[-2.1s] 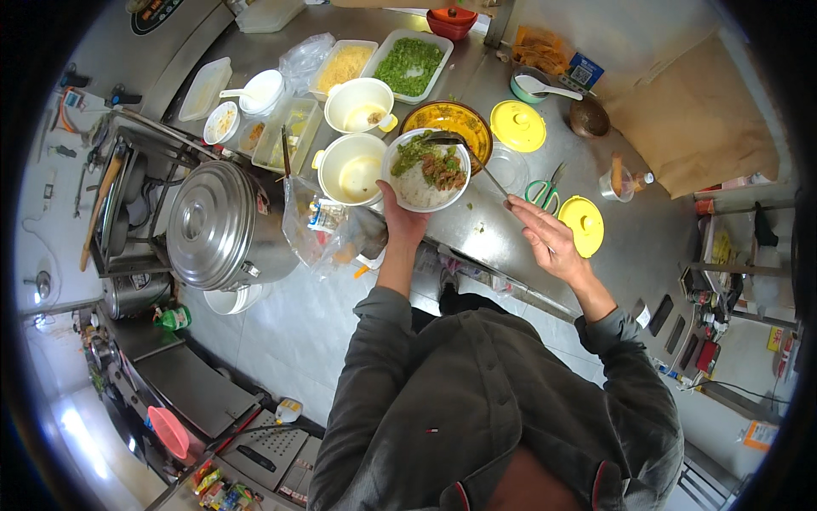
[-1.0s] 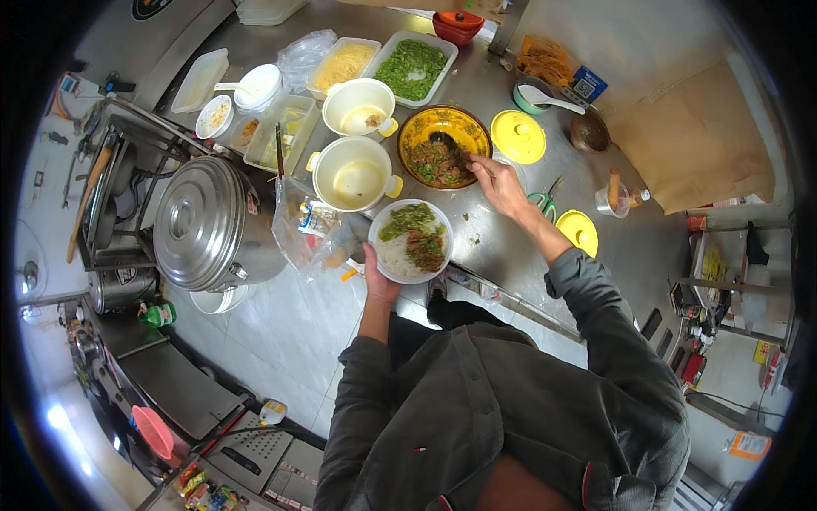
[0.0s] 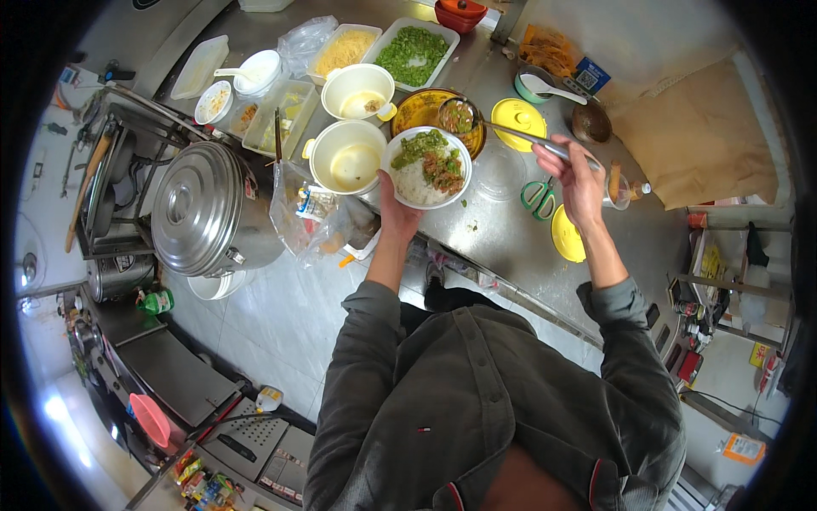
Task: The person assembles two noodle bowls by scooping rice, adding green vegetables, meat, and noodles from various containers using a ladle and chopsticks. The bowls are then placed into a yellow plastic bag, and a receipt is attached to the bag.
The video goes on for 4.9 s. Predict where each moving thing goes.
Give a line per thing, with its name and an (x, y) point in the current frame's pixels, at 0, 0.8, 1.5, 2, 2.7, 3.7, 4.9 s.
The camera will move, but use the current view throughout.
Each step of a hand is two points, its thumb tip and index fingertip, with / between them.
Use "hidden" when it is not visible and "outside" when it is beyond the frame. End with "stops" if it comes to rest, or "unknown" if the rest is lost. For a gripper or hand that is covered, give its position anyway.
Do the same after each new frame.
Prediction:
white takeaway bowl of rice and toppings: (426, 167) (423, 162) (421, 212) (429, 202) (423, 215) (425, 202) (432, 160)
long metal ladle: (511, 132) (487, 171) (453, 136) (455, 121) (447, 118) (466, 129) (491, 181)
left hand: (378, 171)/(405, 157) (373, 170)/(400, 153) (376, 211)/(402, 200) (387, 200)/(409, 194) (378, 214)/(403, 206) (381, 200)/(404, 192) (381, 160)/(413, 149)
right hand: (575, 142)/(552, 139) (537, 231)/(527, 211) (470, 147)/(467, 138) (477, 126)/(472, 120) (460, 140)/(458, 126) (502, 121)/(492, 123) (549, 242)/(538, 228)

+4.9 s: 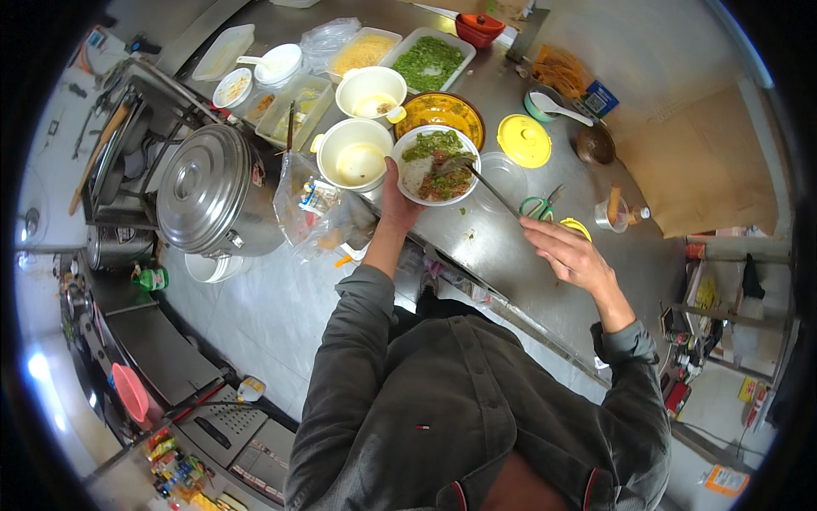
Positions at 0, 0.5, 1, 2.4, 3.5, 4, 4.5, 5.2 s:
white takeaway bowl of rice and toppings: (435, 165) (429, 164) (344, 170) (260, 249) (262, 196) (274, 143) (288, 93) (303, 80)
long metal ladle: (489, 188) (473, 198) (452, 119) (431, 122) stops
pair of dark chopsticks: (291, 128) (291, 128) (291, 128) (294, 121) (384, 51) (388, 61) (400, 61) (402, 52)
left hand: (386, 159)/(418, 152) (378, 163)/(408, 149) (291, 189)/(317, 171) (221, 267)/(244, 242) (221, 202)/(252, 188) (232, 153)/(260, 140) (252, 101)/(278, 91) (267, 88)/(293, 80)
right hand: (540, 251)/(530, 234) (529, 261)/(519, 243) (534, 121)/(507, 117) (310, 145)/(295, 142) (377, 42)/(383, 52) (395, 46)/(393, 52) (421, 45)/(411, 53) (426, 40)/(414, 48)

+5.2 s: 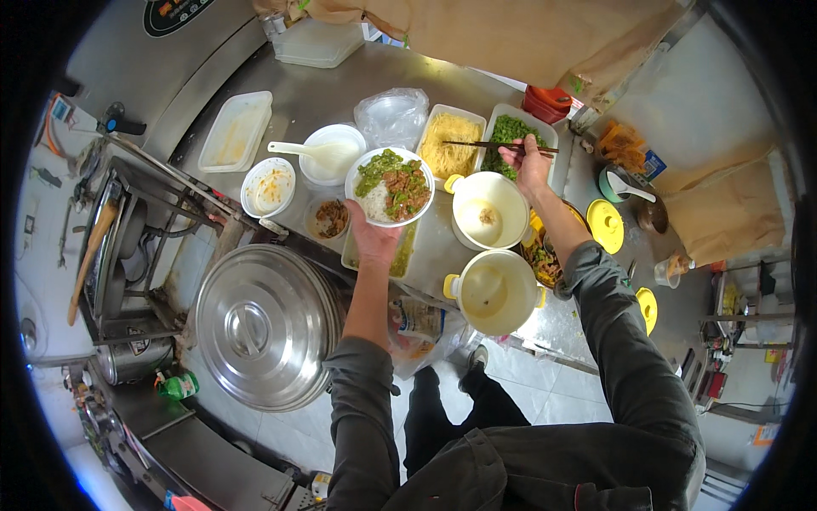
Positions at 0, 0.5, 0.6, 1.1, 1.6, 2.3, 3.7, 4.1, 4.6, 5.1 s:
white takeaway bowl of rice and toppings: (389, 187) (405, 176) (406, 179) (402, 184) (392, 194) (394, 186) (414, 203) (404, 220) (484, 359) (552, 358)
pair of dark chopsticks: (500, 146) (472, 156) (446, 172) (448, 187) (485, 159) (510, 148) (470, 190) (488, 154) stops
left hand: (344, 201)/(369, 183) (358, 194)/(386, 176) (359, 197)/(388, 177) (353, 201)/(384, 181) (342, 211)/(373, 191) (346, 201)/(375, 184) (355, 206)/(397, 191) (338, 227)/(383, 204) (423, 345)/(467, 331) (523, 344)/(541, 344)
right hand: (530, 134)/(516, 142) (507, 132)/(491, 144) (477, 143)/(462, 159) (475, 162)/(456, 176) (498, 142)/(491, 150) (536, 136)/(521, 143) (502, 166)/(484, 177) (502, 140)/(499, 145) (568, 333)/(554, 329) (598, 300)/(592, 290)

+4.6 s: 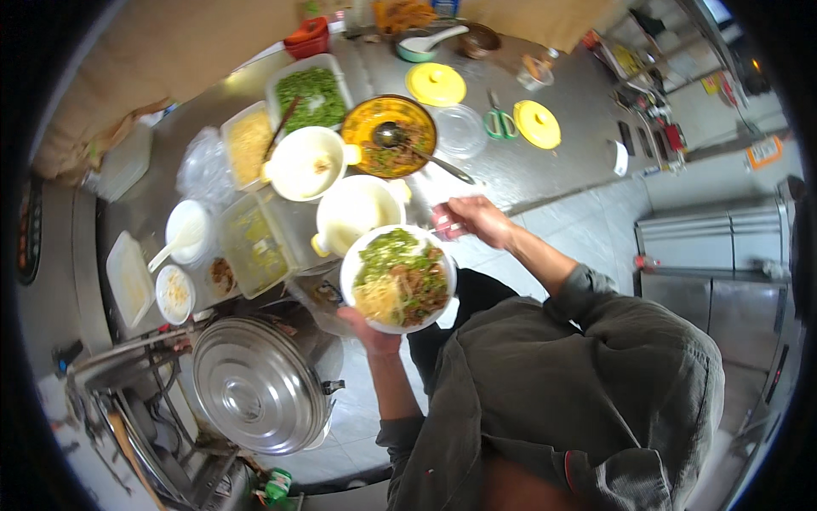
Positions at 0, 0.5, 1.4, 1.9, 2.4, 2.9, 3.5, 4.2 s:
white takeaway bowl of rice and toppings: (397, 278) (476, 225) (514, 174) (511, 174) (522, 173) (508, 187) (580, 177) (589, 149)
clear round plastic lid: (457, 130) (457, 130) (533, 171) (512, 173) (524, 171) (509, 186) (583, 176) (587, 149)
left hand: (336, 309)/(366, 268) (436, 236)/(457, 221) (491, 156)/(490, 171) (475, 169)/(481, 167) (499, 189)/(480, 188) (485, 203)/(487, 210) (592, 120)/(572, 105) unknown
right hand: (450, 200)/(437, 206) (481, 147)/(469, 143) (542, 172)/(535, 175) (538, 169)/(537, 172) (535, 150)/(530, 138) (516, 160)/(508, 155) (602, 167)/(583, 173) (597, 149)/(594, 150)

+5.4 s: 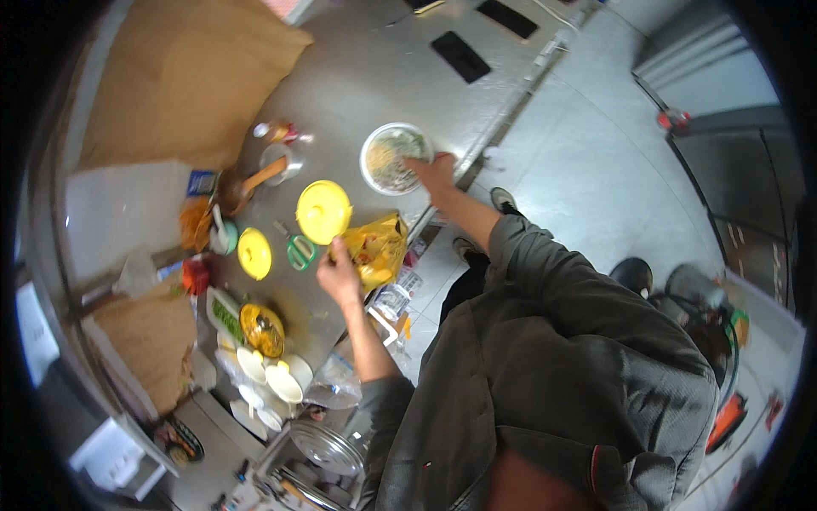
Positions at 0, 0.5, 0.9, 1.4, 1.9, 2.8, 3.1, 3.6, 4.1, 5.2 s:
white takeaway bowl of rice and toppings: (397, 158) (402, 174) (406, 191) (402, 173) (397, 166) hidden hidden hidden hidden (381, 172)
clear round plastic lid: (397, 158) (402, 173) (403, 173) (403, 172) (397, 164) hidden hidden hidden hidden (382, 174)
yellow plastic bag: (374, 250) (381, 227) (385, 195) (399, 171) (399, 166) (384, 164) stops
white paper receipt: (493, 158) (493, 158) (493, 158) (493, 158) (493, 158) (493, 158) (512, 179) (633, 302) (662, 352) (395, 304)
left hand: (339, 238)/(340, 251) (337, 198)/(341, 211) (423, 204)/(413, 184) (430, 201)/(432, 194) (358, 160)/(360, 175) (466, 196)/(466, 190) (472, 185)/(473, 184) (523, 208)/(513, 194) (531, 247)/(534, 239) (408, 160)/(430, 138)
right hand: (405, 159)/(432, 155) (411, 183)/(417, 166) (425, 205)/(427, 200) (408, 164)/(412, 169) (428, 149)/(438, 154) (509, 222)/(509, 215) (510, 212)/(511, 205) (561, 221)/(554, 206) (623, 173)/(617, 137) (459, 196)/(455, 195)

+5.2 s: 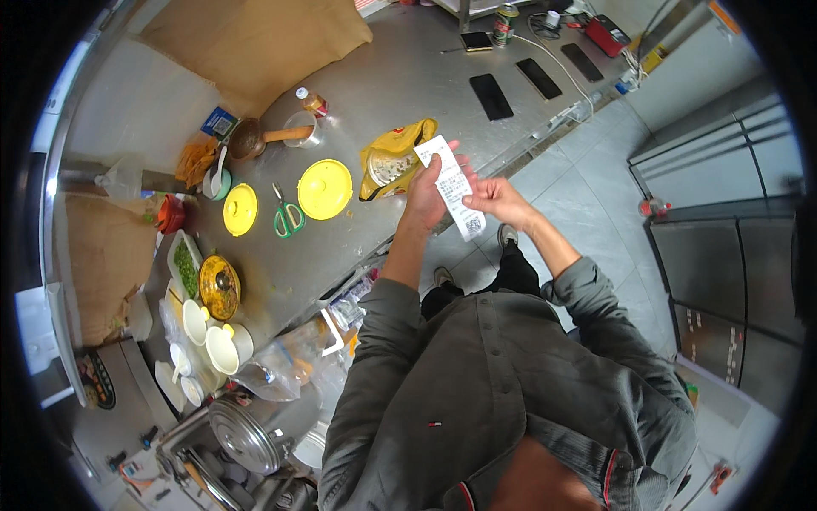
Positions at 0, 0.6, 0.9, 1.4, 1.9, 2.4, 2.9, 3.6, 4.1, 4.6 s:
white takeaway bowl of rice and toppings: (389, 166) (389, 166) (389, 166) (389, 166) (389, 166) (397, 163) (404, 160) (411, 150) hidden hidden
clear round plastic lid: (389, 166) (389, 166) (389, 166) hidden hidden hidden (404, 160) (411, 150) hidden hidden
yellow plastic bag: (393, 158) (393, 158) (393, 158) (393, 158) (393, 158) (413, 153) (404, 159) (409, 157) (424, 152) (423, 150)
white paper receipt: (451, 188) (347, 207) (357, 199) (349, 192) (345, 152) (358, 170) (363, 179) (377, 153) (394, 149) (381, 147)
yellow cutlery packet: hidden hidden hidden outside (383, 130) (393, 148) (399, 156) (399, 156) hidden hidden
left hand: (434, 152)/(455, 143) (361, 201)/(353, 211) (367, 197)/(365, 206) (371, 180)/(361, 162) (362, 143)/(353, 154) (370, 139)/(358, 147) (377, 176)/(369, 187) (387, 152)/(386, 162) (398, 124)/(399, 113) (400, 147)/(380, 150)
right hand: (463, 198)/(458, 199) (506, 26)/(502, 27) outside outside (389, 154)/(391, 149) (414, 167)/(419, 163) (420, 132)/(428, 128) (410, 120)/(418, 121) (426, 109)/(400, 105) (419, 132)/(416, 134)

